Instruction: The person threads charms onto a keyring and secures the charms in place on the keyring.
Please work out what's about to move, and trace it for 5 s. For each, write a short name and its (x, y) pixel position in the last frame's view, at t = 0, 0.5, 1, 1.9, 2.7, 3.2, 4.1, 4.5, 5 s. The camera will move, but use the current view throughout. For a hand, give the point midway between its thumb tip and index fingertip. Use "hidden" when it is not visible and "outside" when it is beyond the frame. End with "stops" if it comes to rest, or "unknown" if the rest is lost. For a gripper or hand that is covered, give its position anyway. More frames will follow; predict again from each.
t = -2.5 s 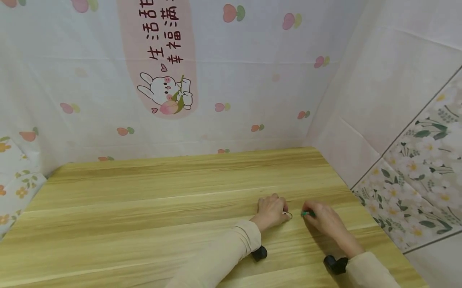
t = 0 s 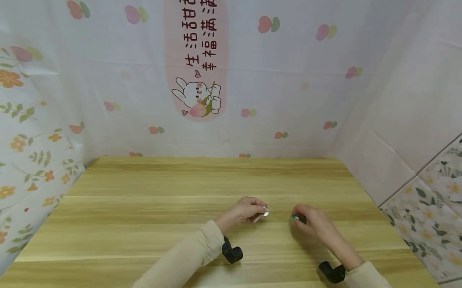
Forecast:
metal keyring with silver charm: (263, 213) (253, 212) (254, 214) (262, 217) (262, 219) (263, 222) stops
green charm: (299, 218) (282, 214) (270, 215) (275, 214) (271, 214) (271, 216) (275, 217) stops
left hand: (270, 211) (260, 210) (256, 215) (262, 219) (264, 222) (264, 224) (266, 224) stops
right hand: (297, 221) (280, 218) (267, 218) (270, 216) (268, 218) (267, 220) (270, 220) stops

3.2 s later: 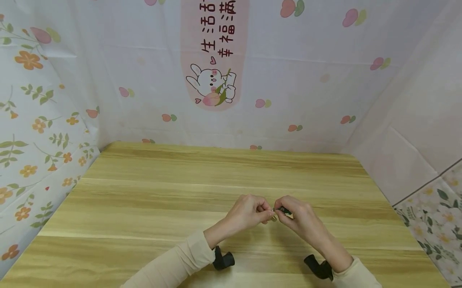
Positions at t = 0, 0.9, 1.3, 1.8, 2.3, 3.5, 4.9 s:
green charm: (284, 210) (289, 211) stops

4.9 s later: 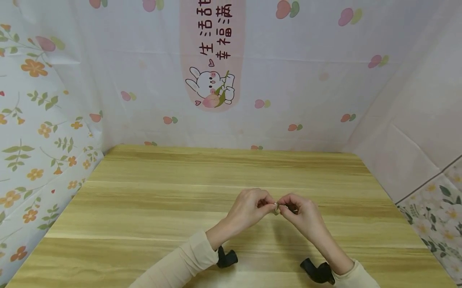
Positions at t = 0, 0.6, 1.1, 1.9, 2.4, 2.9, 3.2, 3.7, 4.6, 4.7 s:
metal keyring with silver charm: (276, 209) (273, 212) stops
green charm: (291, 207) (288, 210) (284, 212) (283, 213) (281, 214) (284, 214) (283, 214) (282, 214) (284, 213) (286, 212)
left hand: (278, 209) (276, 211) (273, 215) stops

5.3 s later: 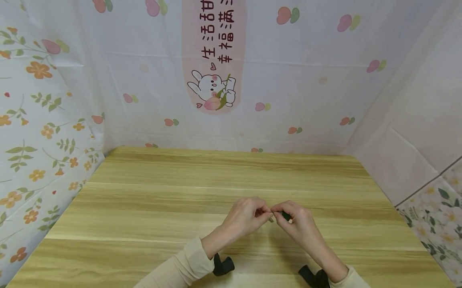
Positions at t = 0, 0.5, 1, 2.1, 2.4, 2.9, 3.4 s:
metal keyring with silver charm: (271, 218) (270, 221) (270, 217) (273, 219) (273, 215) (264, 215) (259, 214)
green charm: (286, 215) (285, 216) (285, 214) (288, 215) (289, 214) (277, 213) (274, 216)
left hand: (273, 217) (275, 218) (274, 216) (275, 218) (275, 214) (269, 207) (259, 213)

